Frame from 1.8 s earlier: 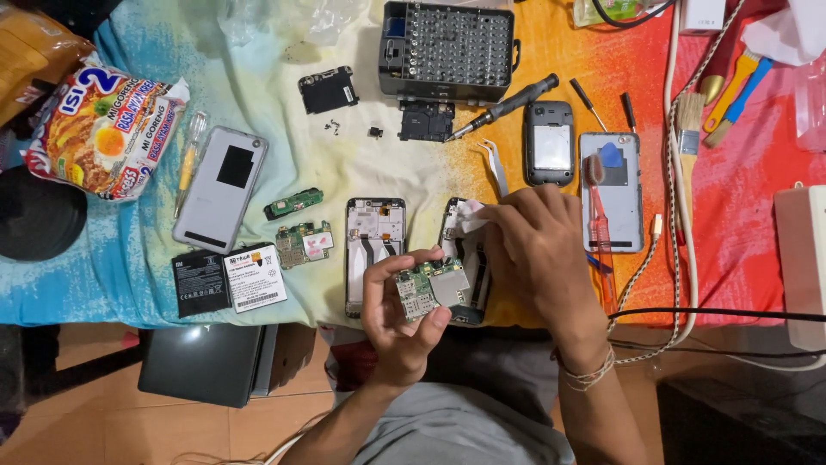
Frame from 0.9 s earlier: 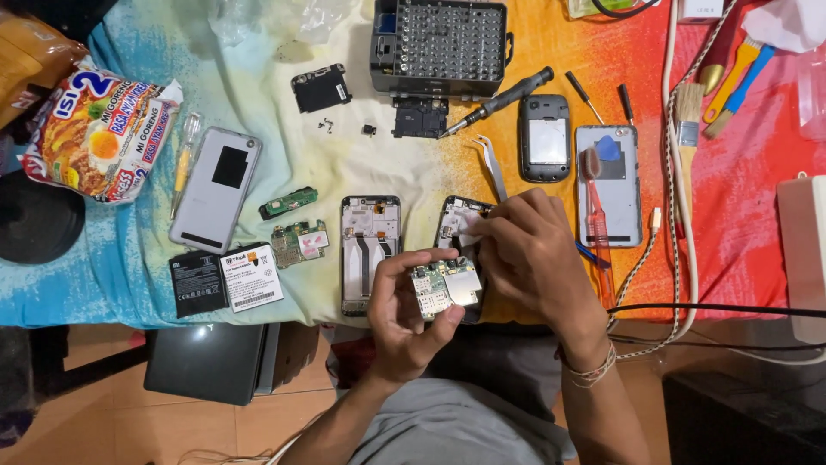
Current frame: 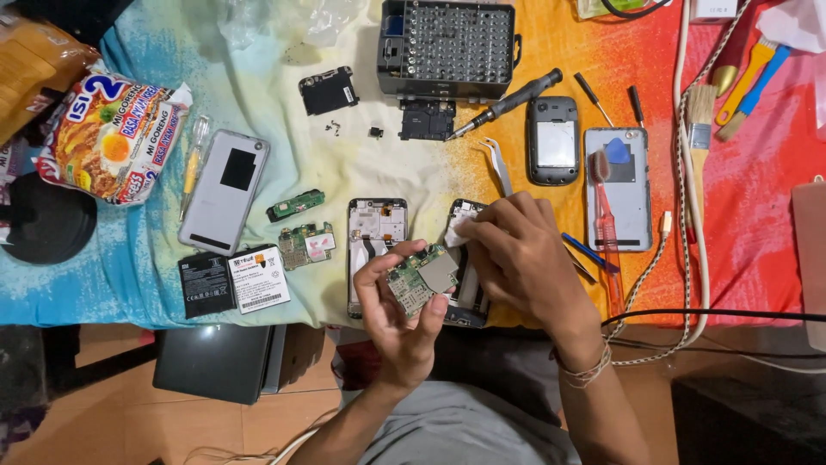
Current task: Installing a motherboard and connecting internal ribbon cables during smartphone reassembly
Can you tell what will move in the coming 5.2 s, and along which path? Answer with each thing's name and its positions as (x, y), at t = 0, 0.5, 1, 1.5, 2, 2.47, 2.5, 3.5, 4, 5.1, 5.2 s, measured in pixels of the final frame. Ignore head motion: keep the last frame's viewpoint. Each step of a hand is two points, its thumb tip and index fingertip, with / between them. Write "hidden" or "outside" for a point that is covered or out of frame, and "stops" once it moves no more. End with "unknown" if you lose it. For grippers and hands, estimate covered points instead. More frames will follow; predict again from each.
green motherboard with silver shields: (422, 279) (448, 281) (453, 280) (475, 290) (458, 277) (457, 289) (457, 287) (442, 279) (442, 280) (451, 287) (452, 288)
white tissue: (458, 230) (466, 226) (489, 238) (549, 233) (546, 197) (546, 197) (546, 197) (477, 209) (489, 216) (452, 219) (458, 216)
left hand: (439, 295)/(397, 261) (464, 303)/(425, 263) (468, 303)/(432, 262) (502, 309)/(464, 266) (471, 299)/(438, 250) (475, 312)/(435, 259) (477, 312)/(437, 258) (460, 306)/(423, 256) (454, 305)/(424, 251) (460, 305)/(435, 264) (460, 306)/(435, 264)
right hand: (468, 241)/(459, 229) (486, 236)/(472, 225) (498, 240)/(489, 234) (563, 220)/(558, 212) (526, 277)/(529, 236) (534, 240)/(538, 220) (545, 227)/(552, 209) (473, 219)/(473, 215) (499, 208)/(494, 204) (453, 240)/(448, 223) (473, 217)/(466, 209)

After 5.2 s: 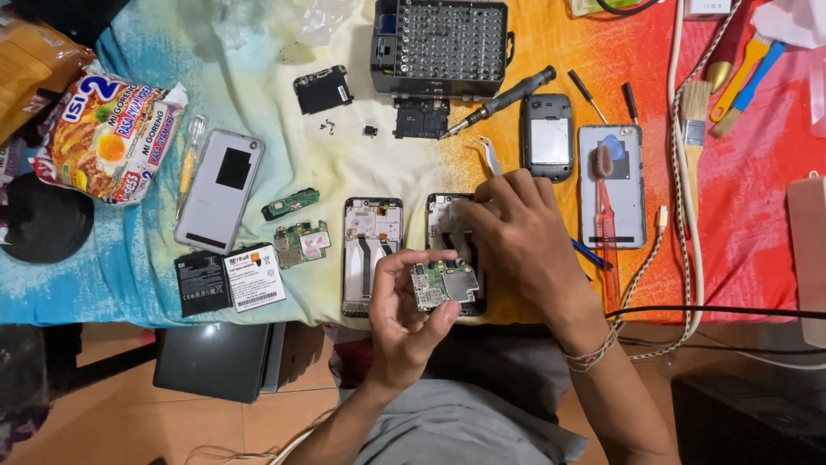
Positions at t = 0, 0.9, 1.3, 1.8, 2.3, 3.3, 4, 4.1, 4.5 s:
right hand: (468, 214)/(460, 206) (464, 223)/(456, 211) (461, 222)/(458, 218) (446, 225)/(445, 212) (444, 234)/(437, 221) (460, 225)/(450, 223) (448, 229)/(441, 216) (460, 219)/(452, 213) (470, 225)/(461, 208)

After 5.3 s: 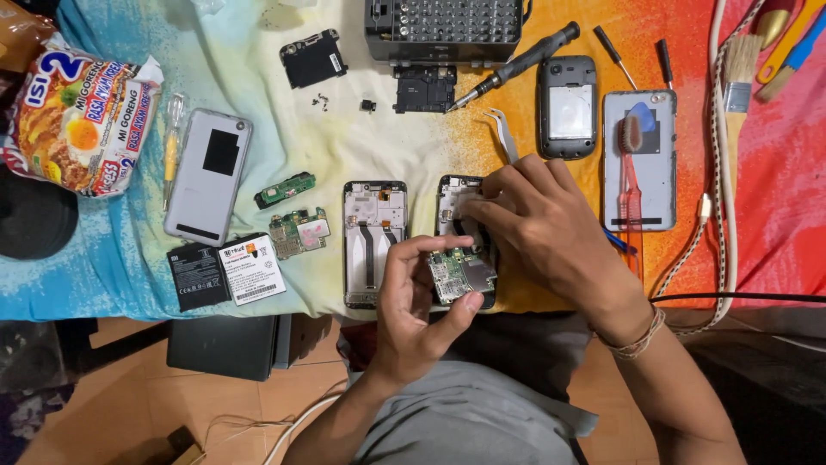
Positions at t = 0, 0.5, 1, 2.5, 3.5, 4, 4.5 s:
green motherboard with silver shields: (461, 273) (459, 273) (461, 273) (469, 278) (465, 278) (470, 293) (474, 299)
white tissue: (462, 204) (462, 204) (465, 197) (489, 196) (499, 265) (493, 293) (498, 293)
left hand: (476, 296)/(446, 248) (474, 296)/(444, 247) (474, 297)/(444, 248) (477, 305)/(452, 253) (494, 307)/(449, 261) (487, 317)/(454, 281) (493, 321)/(460, 288)
right hand: (477, 217)/(467, 199) (476, 205)/(467, 196) (473, 207)/(476, 189) (507, 200)/(494, 196) (521, 270)/(507, 262) (511, 315)/(491, 299) (517, 311)/(496, 299)

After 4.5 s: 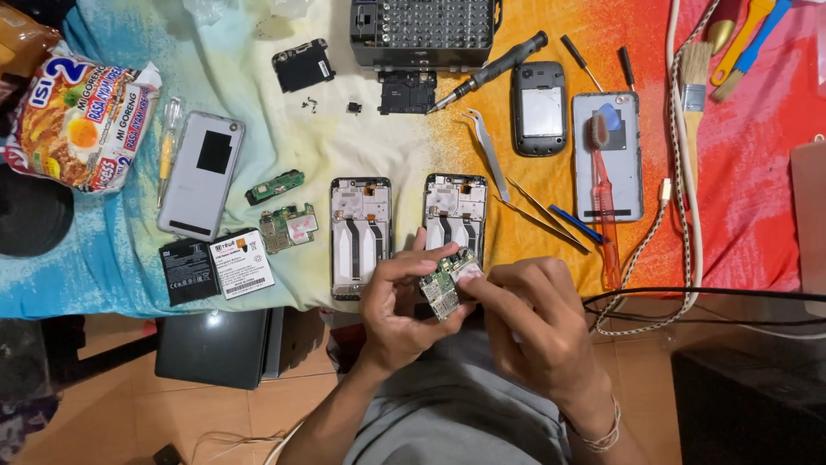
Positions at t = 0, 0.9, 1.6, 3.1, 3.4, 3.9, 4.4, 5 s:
green motherboard with silver shields: (449, 283) (454, 280) (474, 172) (442, 143) stops
white tissue: (470, 274) (485, 268) (531, 196) (508, 137) stops
left hand: (468, 303)/(434, 270) (471, 301)/(438, 265) (475, 195)/(495, 126) (462, 252)/(463, 192) (460, 260)/(449, 207) (460, 242)/(455, 217) (415, 163)/(413, 108) (419, 167)/(422, 122)
right hand: (488, 290)/(467, 277) (507, 290)/(488, 272) (547, 194)/(549, 177) (479, 233)/(479, 223) (483, 240)/(484, 230) (489, 235)/(488, 235) (482, 160)/(481, 135) (471, 151)/(471, 150)

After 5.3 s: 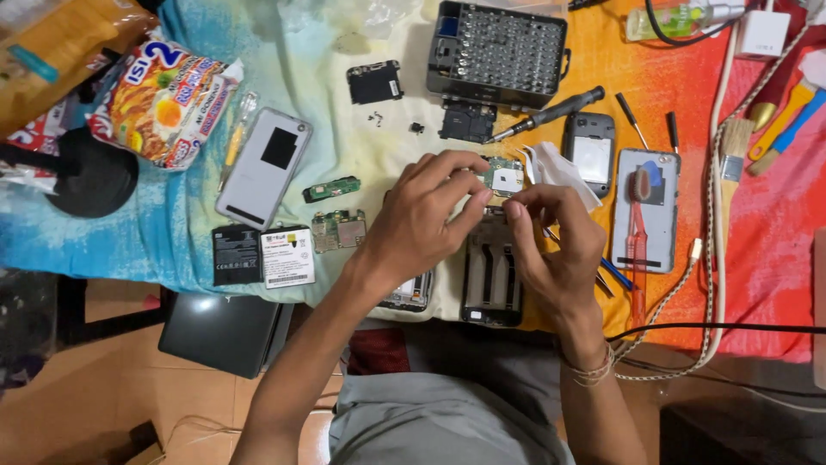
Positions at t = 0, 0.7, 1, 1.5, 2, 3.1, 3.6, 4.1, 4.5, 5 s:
green motherboard with pink sticker: (338, 230) (338, 230) (339, 230) (339, 233) (357, 237) (512, 237) (510, 231) (509, 226) stops
left hand: (488, 192)/(481, 197) (293, 261)/(280, 234) (317, 256)/(308, 221) (318, 249)/(308, 207) (320, 252)/(318, 224) (512, 263)/(513, 217) (508, 247)/(511, 202) (497, 241)/(506, 196) (463, 229)/(493, 196) (467, 225)/(488, 194)
right hand: (515, 202)/(517, 200) (374, 243)/(363, 227) (361, 249)/(346, 217) (356, 251)/(342, 209) (380, 239)/(361, 218) (545, 253)/(553, 220) (545, 248)/(554, 215) (541, 238)/(548, 209) (552, 234)/(552, 215) (548, 230)/(548, 213)

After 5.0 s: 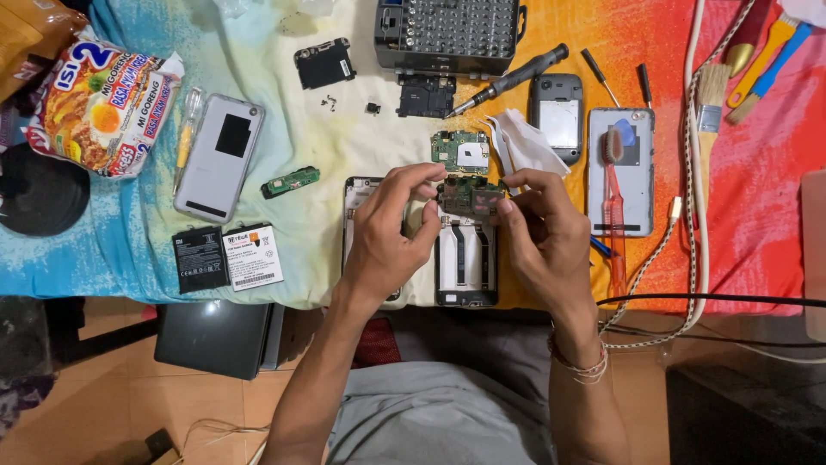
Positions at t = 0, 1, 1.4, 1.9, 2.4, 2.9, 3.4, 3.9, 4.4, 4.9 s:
green motherboard with pink sticker: (471, 198) (465, 200) (466, 202) (469, 200) (489, 209) (496, 264) (475, 210) (467, 199) stops
left hand: (425, 204)/(440, 168) (427, 199)/(442, 174) (439, 200)/(444, 179) (437, 197)/(443, 184) (479, 235)/(476, 218) (490, 293)/(492, 219) (475, 234)/(474, 179) (441, 202)/(457, 179) (438, 196)/(458, 187) (436, 194)/(458, 184)
right hand: (510, 200)/(506, 181) (497, 205)/(496, 183) (499, 203)/(498, 187) (499, 204)/(502, 190) (486, 229)/(515, 177) (529, 257)/(479, 218) (507, 218)/(508, 200) (498, 198)/(498, 179) (495, 200)/(497, 187) (493, 203)/(494, 179)

